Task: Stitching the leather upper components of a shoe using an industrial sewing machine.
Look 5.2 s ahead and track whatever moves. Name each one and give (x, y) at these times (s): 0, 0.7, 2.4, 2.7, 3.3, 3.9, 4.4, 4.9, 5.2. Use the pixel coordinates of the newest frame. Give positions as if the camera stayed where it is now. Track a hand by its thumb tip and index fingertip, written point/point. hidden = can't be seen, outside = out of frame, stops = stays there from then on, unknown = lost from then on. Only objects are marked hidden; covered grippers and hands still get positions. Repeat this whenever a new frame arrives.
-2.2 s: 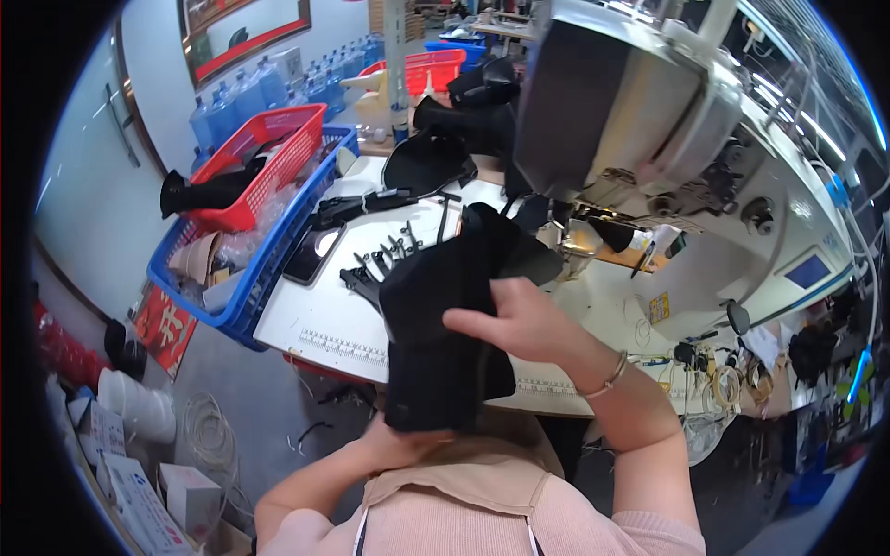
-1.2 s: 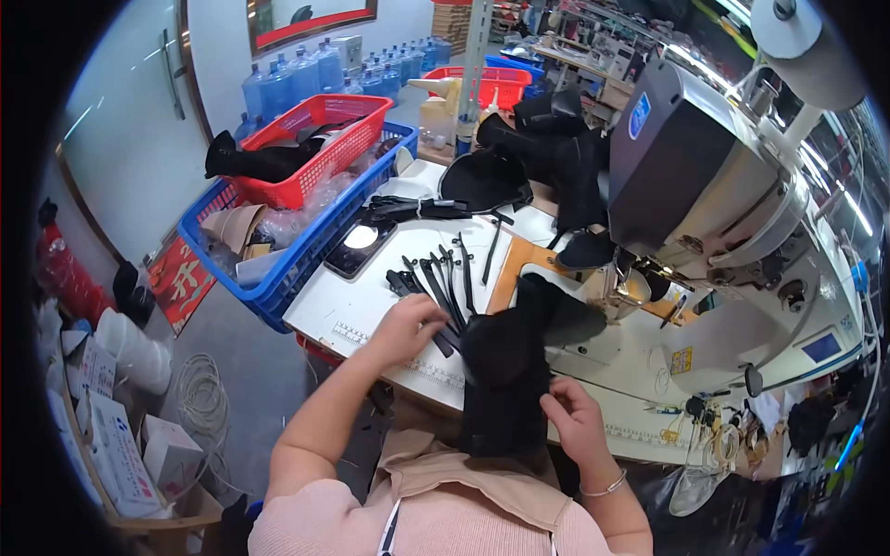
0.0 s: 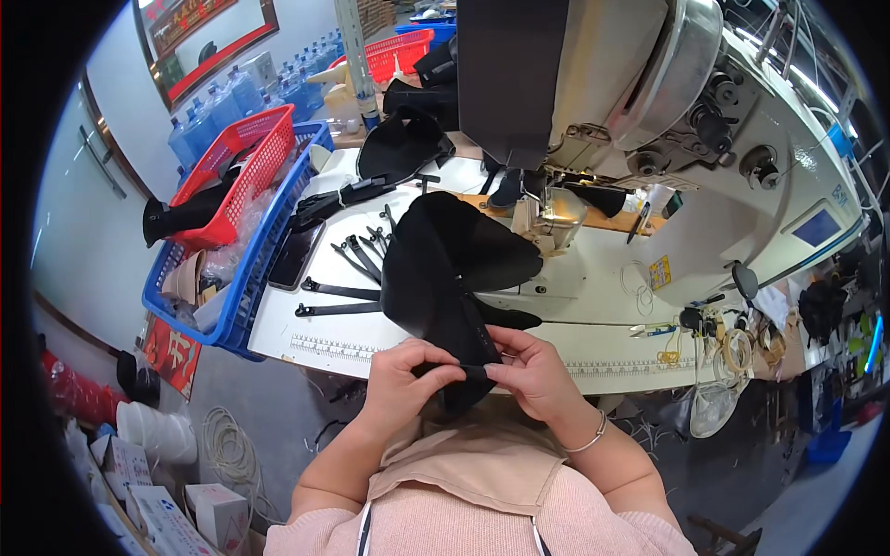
black boot upper: (448, 285) (448, 280) (454, 203) (491, 214) (514, 218) (499, 220) (526, 223) (530, 229) (533, 226)
black strap with buckle: (456, 371) (468, 348) (479, 240) hidden hidden hidden hidden hidden hidden
left hand: (451, 366)/(449, 363) (459, 352)/(451, 349) (458, 264)/(472, 244) (487, 187)/(500, 175) (499, 209)/(509, 209) (496, 201)/(501, 198) (508, 228)/(526, 222) (517, 233)/(530, 227) (518, 236)/(530, 227)
right hand: (486, 370)/(477, 326) (487, 377)/(474, 332) (490, 238)/(485, 229) (549, 256)/(535, 248) (588, 254)/(586, 245) (544, 184)/(532, 192) (551, 168)/(540, 173) (552, 166)/(544, 168) (552, 173)/(544, 173)

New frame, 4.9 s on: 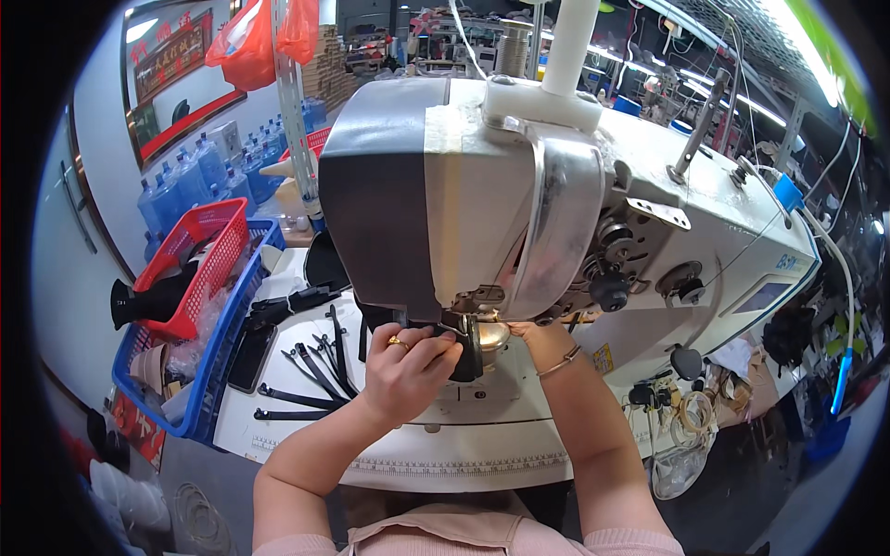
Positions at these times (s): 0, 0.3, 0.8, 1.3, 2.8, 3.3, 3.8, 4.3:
right hand: (485, 272)/(477, 274) (485, 279)/(478, 278) (741, 346)/(746, 331) (804, 293)/(799, 283) (486, 373)/(478, 358) (483, 366)/(477, 358) stops

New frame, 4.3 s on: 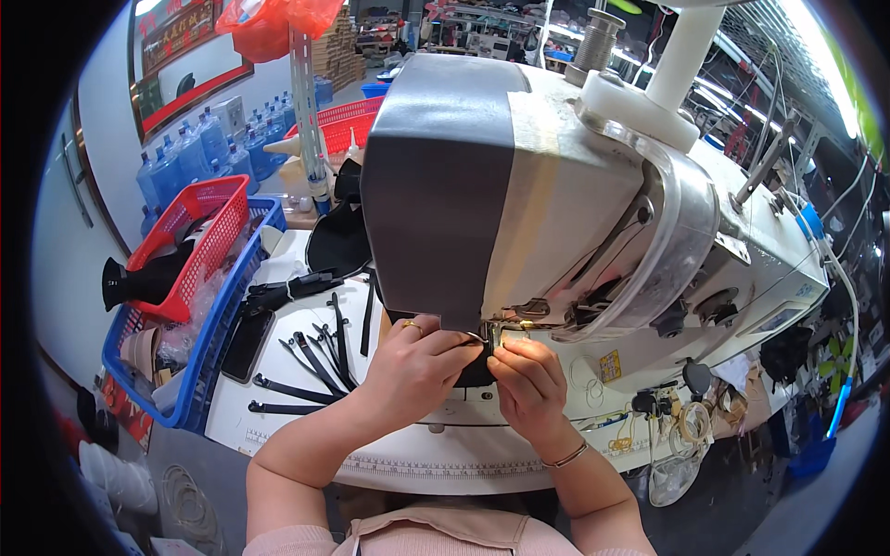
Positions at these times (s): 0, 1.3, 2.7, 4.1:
black boot upper: (473, 367) (473, 362) (471, 355) (473, 346)
left hand: (457, 364)/(474, 349) (457, 360)/(472, 347) (445, 353)/(466, 344) (452, 344)/(467, 343)

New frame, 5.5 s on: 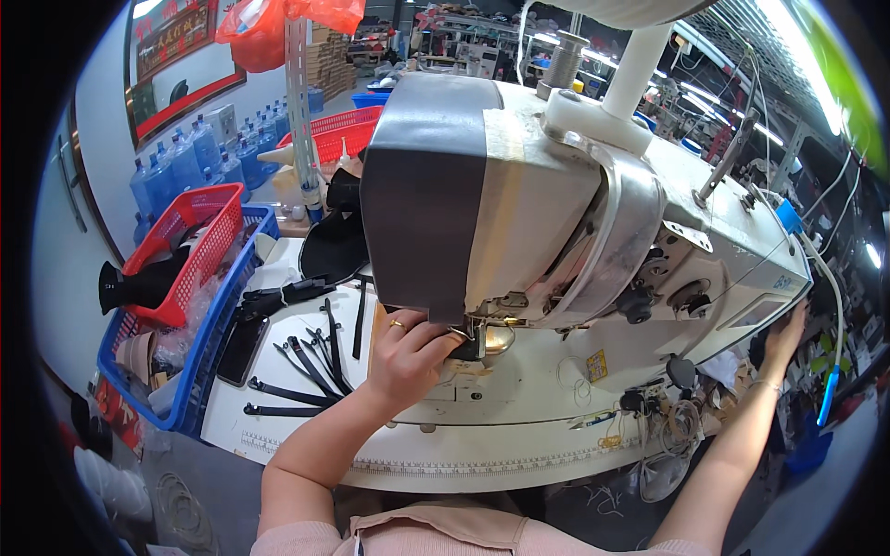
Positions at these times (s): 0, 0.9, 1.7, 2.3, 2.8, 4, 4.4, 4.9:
black boot upper: (462, 345) (461, 343) (459, 342) (447, 351) (439, 356) (452, 362) (447, 362) (457, 350)
left hand: (441, 346)/(455, 340) (444, 347)/(457, 342) (440, 347)/(455, 339) (444, 361)/(450, 344) (442, 335)/(447, 331) (443, 357)/(458, 346) (443, 386)/(465, 346) (445, 370)/(466, 347)
right hand: (802, 305)/(796, 291) (809, 284)/(804, 276) (683, 363)/(683, 368) (675, 368)/(672, 375) (468, 371)/(469, 361) (489, 376)/(480, 376) (486, 379)/(482, 375) (531, 407)/(530, 404)

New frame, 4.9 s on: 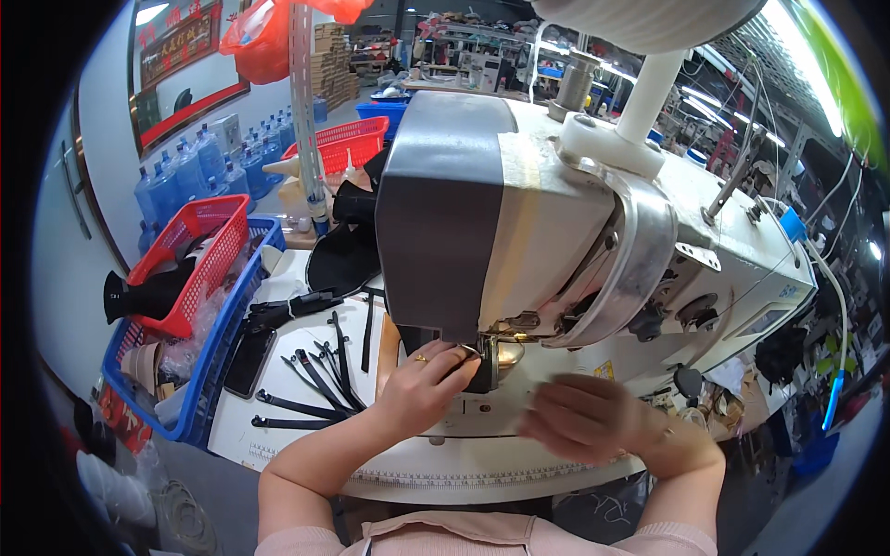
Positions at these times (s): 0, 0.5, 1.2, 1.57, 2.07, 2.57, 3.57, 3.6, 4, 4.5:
black boot upper: (466, 364) (458, 359) (465, 361) (459, 360) (441, 343) (384, 314) (343, 433) (343, 433) (314, 466) (413, 430)
black strap with buckle: hidden hidden hidden hidden hidden hidden hidden hidden (249, 490) (362, 470)
thread snips: (602, 430) (602, 430) (602, 430) (602, 430) (597, 432) (593, 433) (318, 393) (320, 391) (478, 425) (520, 404)
left hand: (454, 384)/(475, 361) (455, 381)/(474, 361) (453, 380)/(471, 360) (454, 376)/(471, 359) (446, 363)/(461, 353) (367, 280)/(369, 266) (303, 404)/(310, 382) (303, 405)/(310, 384) (190, 427)/(200, 424) (309, 411)/(305, 408)
right hand: (540, 420)/(539, 417) (815, 296)/(805, 289) (811, 310)/(801, 301) (776, 359)/(777, 354) (599, 444)/(599, 430) (600, 440)/(595, 429) (350, 389)/(341, 369) (351, 389)/(344, 368) (477, 431)/(465, 423) (523, 394)/(505, 391)

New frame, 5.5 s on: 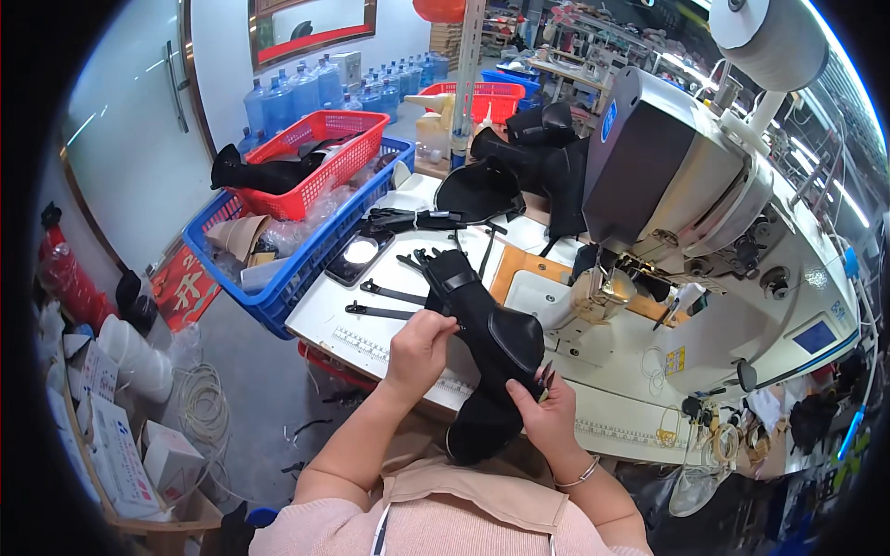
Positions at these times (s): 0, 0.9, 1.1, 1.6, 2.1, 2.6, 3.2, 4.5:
black boot upper: (489, 347) (508, 369) (533, 374) (541, 384) (509, 343) (505, 334) (501, 349) (483, 401)
black strap with buckle: (453, 289) (452, 350) (479, 356) (496, 354) hidden hidden (563, 470) (540, 435)
thread snips: (544, 378) (591, 390) (622, 381) (627, 392) (651, 391) stops
left hand: (451, 327)/(449, 324) (423, 327)/(415, 314) (468, 346)/(471, 319) (486, 369)/(483, 335) (528, 429)/(550, 423) (513, 420)/(508, 391) (522, 458)/(533, 421) (439, 477)/(454, 473)
right hand: (511, 383)/(519, 380) (548, 391)/(552, 386) (580, 384)/(584, 370) (590, 394)/(593, 382) (616, 396)/(623, 354) (517, 459)/(537, 424) (547, 426)/(547, 415) (542, 441)/(550, 410)

